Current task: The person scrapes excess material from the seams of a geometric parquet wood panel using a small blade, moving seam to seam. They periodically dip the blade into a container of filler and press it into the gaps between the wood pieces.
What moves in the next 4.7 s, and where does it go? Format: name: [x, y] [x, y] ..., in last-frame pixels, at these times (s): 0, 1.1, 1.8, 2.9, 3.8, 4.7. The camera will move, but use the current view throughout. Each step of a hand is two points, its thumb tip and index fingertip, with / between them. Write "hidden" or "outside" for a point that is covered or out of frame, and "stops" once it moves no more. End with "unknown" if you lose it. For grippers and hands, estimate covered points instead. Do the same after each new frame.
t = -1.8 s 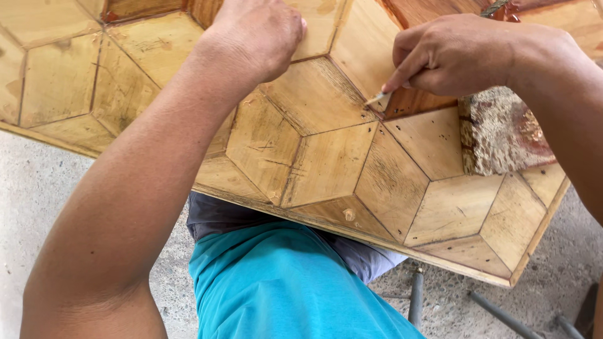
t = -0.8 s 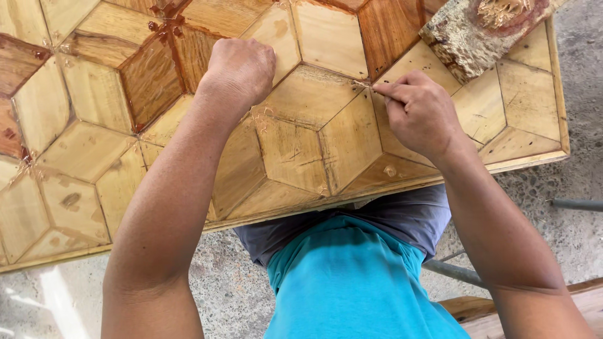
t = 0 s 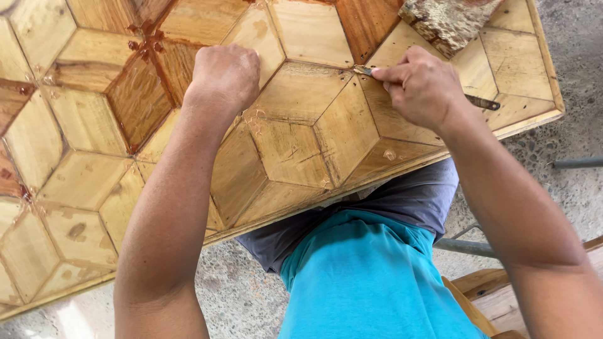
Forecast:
thin metal blade: [426, 87] [408, 122] [421, 104] [394, 132] [407, 110] [514, 4]
left hand: [243, 77]/[241, 83] [244, 78]/[238, 85] [242, 78]/[239, 85] [241, 80]/[238, 88] [244, 77]/[239, 85] [235, 72]/[243, 67]
right hand: [389, 83]/[376, 78] [371, 105]/[365, 101] [368, 94]/[368, 97] [360, 118]/[352, 110] [378, 102]/[369, 99] outside

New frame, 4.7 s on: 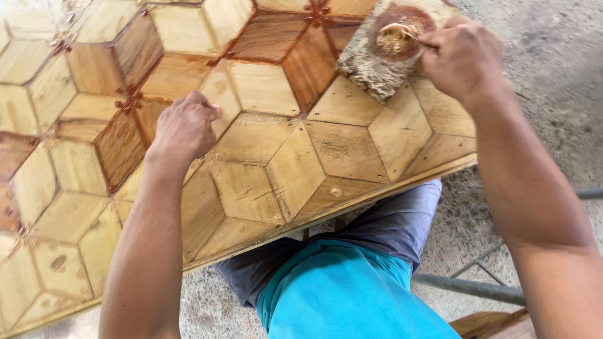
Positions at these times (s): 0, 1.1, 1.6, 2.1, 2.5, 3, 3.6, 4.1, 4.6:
thin metal blade: [452, 55] [334, 124] [347, 102] [355, 118] [341, 174] [355, 160] [333, 184] [343, 176] [342, 181]
left hand: [210, 120]/[218, 115] [226, 114]/[225, 111] stops
right hand: [431, 49]/[426, 48] [314, 143]/[295, 147] [322, 131]/[305, 137] [330, 125]/[319, 129] [308, 172]/[296, 163] [330, 150]/[321, 145] [305, 164]/[297, 160] [319, 175]/[304, 167] [315, 176]/[303, 169]

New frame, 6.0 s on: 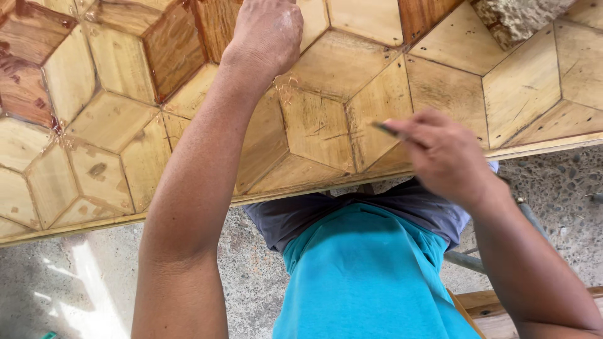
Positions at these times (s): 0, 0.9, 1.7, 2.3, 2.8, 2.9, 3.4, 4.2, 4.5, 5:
thin metal blade: [438, 153] [449, 102] [470, 86] [469, 82] [444, 97] [450, 95] [449, 97] [452, 89] [444, 92] [454, 89]
left hand: [284, 37]/[284, 37] [284, 16]/[279, 23] [287, 23]/[284, 31] [285, 24]/[285, 23] [284, 30]/[284, 33] [284, 27]/[285, 30] stops
right hand: [409, 131]/[392, 120] [432, 89]/[420, 79] [419, 70]/[405, 68] [415, 69]/[404, 68] [414, 73]/[403, 70] [413, 73]/[402, 68] [421, 75]/[407, 73] [423, 67]/[407, 62] [407, 72]/[394, 65] [430, 68]/[414, 64]

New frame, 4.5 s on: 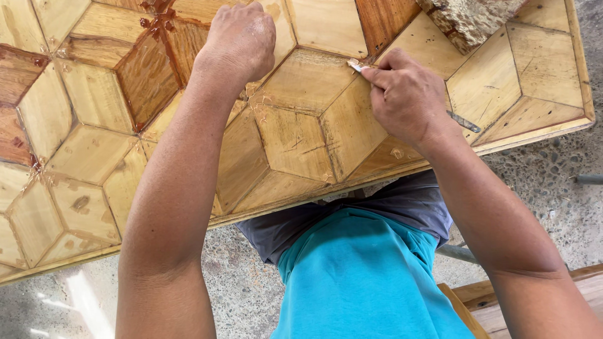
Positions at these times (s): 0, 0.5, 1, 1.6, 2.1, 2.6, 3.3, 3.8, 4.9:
thin metal blade: [415, 97] [424, 93] [430, 105] [441, 107] [426, 105] [425, 115] [429, 101] [452, 73] [455, 64]
right hand: [377, 80]/[365, 75] [398, 75]/[383, 72] [403, 90]/[390, 82] [397, 93]/[389, 91] [398, 89]/[385, 85] [394, 94]/[382, 91] [406, 89]/[392, 80] [418, 71]/[401, 66] [417, 78]/[390, 84]

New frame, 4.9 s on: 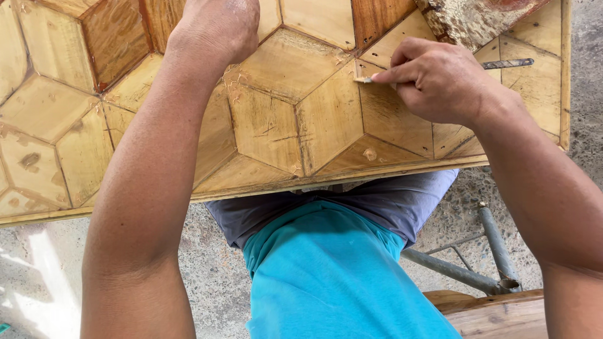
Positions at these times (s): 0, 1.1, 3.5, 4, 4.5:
thin metal blade: [444, 72] [415, 119] [447, 99] [455, 97] [465, 124]
left hand: [240, 28]/[241, 25] [254, 24]/[256, 18] unknown
right hand: [404, 80]/[377, 82] [384, 109]/[380, 92] [407, 117]/[384, 118] [406, 116]/[384, 115] [416, 123]/[401, 116]

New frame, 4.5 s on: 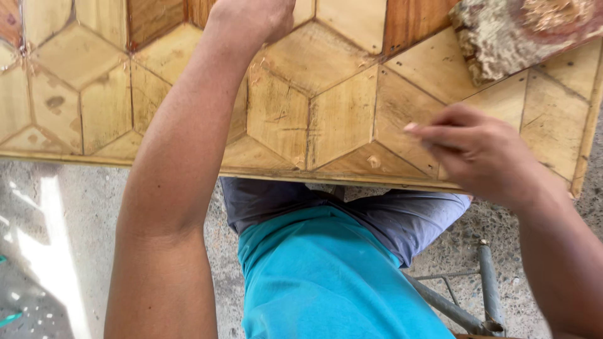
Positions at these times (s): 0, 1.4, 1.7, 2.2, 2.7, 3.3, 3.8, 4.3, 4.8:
thin metal blade: [476, 151] [446, 125] [457, 125] [453, 125] [462, 123] [450, 122] [470, 133] [443, 151] [408, 163]
right hand: [427, 140]/[413, 130] [420, 103]/[408, 90] [431, 96]/[419, 85] [423, 101]/[408, 90] [431, 91]/[419, 86] [419, 96]/[404, 91] [438, 110]/[421, 102] [422, 128]/[421, 113] [409, 120]/[414, 109]

